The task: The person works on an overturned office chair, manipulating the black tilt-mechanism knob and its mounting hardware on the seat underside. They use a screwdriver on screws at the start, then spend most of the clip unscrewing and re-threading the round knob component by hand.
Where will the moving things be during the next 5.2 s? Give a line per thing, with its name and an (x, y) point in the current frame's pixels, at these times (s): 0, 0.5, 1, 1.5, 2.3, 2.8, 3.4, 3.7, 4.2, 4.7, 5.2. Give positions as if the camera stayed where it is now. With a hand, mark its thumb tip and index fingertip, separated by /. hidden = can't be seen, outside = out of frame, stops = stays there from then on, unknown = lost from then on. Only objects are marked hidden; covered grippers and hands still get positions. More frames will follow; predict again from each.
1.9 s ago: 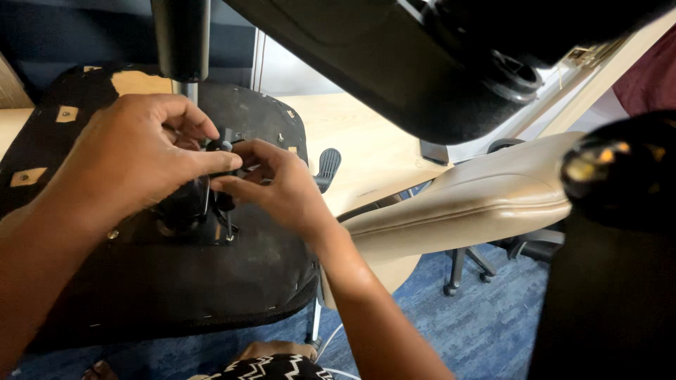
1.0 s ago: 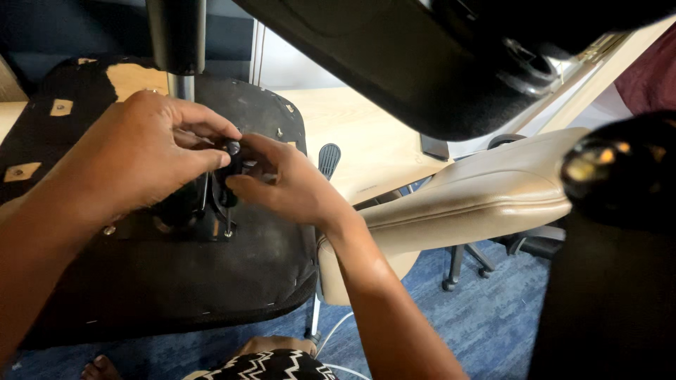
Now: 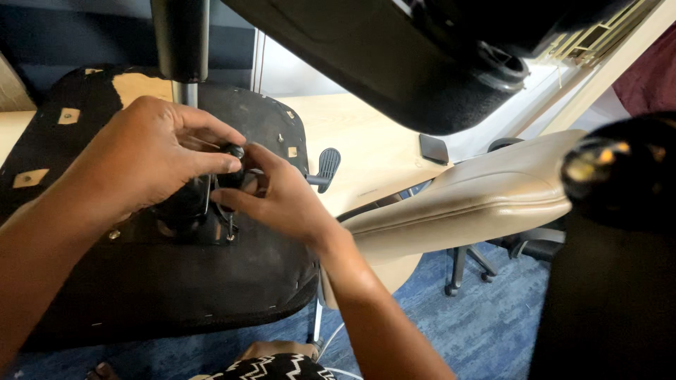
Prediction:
left hand: (240, 165)/(235, 144) (235, 160)/(242, 145) (236, 164)/(217, 142) (233, 166)/(218, 148) (234, 169)/(231, 138) (237, 164)/(232, 135) (240, 169)/(238, 140) (240, 163)/(230, 143) (243, 165)/(232, 146) (241, 165)/(224, 146) (246, 168)/(222, 134)
right hand: (220, 197)/(231, 168) (212, 193)/(235, 165) (207, 194)/(230, 173) (213, 189)/(238, 171) (224, 191)/(228, 161) (226, 185)/(227, 152) (220, 183)/(223, 165) (220, 189)/(236, 163) (221, 195)/(239, 159) (214, 187)/(238, 169) (215, 191)/(226, 167)

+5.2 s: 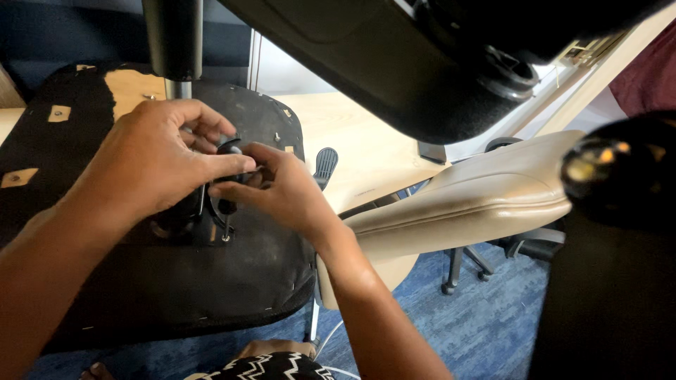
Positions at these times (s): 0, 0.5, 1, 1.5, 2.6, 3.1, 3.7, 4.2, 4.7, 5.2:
left hand: (246, 168)/(222, 133) (246, 166)/(228, 125) (237, 173)/(214, 142) (245, 169)/(217, 151) (245, 166)/(221, 141) (229, 167)/(226, 148) (239, 171)/(224, 153) (237, 168)/(227, 152) (236, 164)/(225, 144) (235, 166)/(222, 146)
right hand: (215, 191)/(226, 167) (222, 188)/(234, 155) (219, 192)/(232, 166) (222, 194)/(239, 176) (220, 183)/(239, 168) (215, 195)/(226, 164) (217, 197)/(230, 164) (224, 195)/(232, 161) stops

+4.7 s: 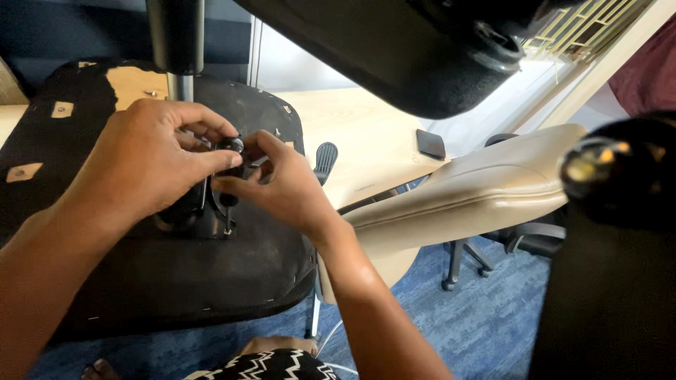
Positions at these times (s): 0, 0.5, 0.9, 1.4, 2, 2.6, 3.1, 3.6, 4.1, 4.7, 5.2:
left hand: (234, 161)/(223, 140) (233, 162)/(220, 142) (231, 161)/(221, 138) (235, 159)/(215, 142) (236, 156)/(238, 128) (209, 143)/(216, 117) (240, 173)/(216, 135) (245, 171)/(229, 139) (244, 174)/(230, 141) (242, 171)/(230, 143) (241, 172)/(226, 146)
right hand: (221, 187)/(238, 158) (223, 185)/(234, 158) (219, 179)/(232, 160) (224, 178)/(237, 141) (222, 169)/(233, 131) (235, 156)/(231, 118) (238, 147)/(233, 121) (235, 150)/(237, 121) (236, 151)/(239, 111) (241, 149)/(228, 124) (237, 152)/(235, 126)

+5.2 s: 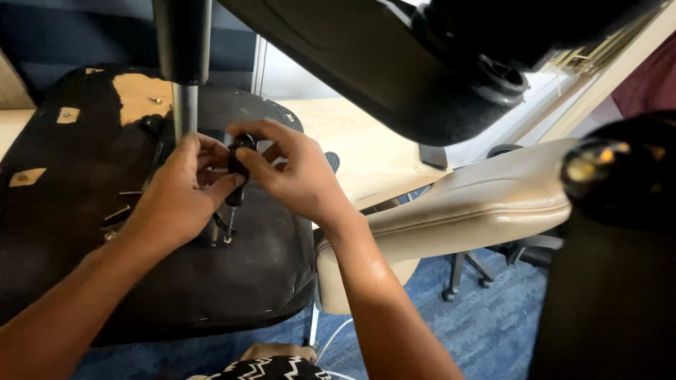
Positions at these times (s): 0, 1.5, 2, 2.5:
black-handled screwdriver: (237, 185) (218, 181) stops
right hand: (238, 158)/(236, 133) (212, 148)/(216, 130) (216, 149)/(214, 130) (198, 149)/(218, 123)

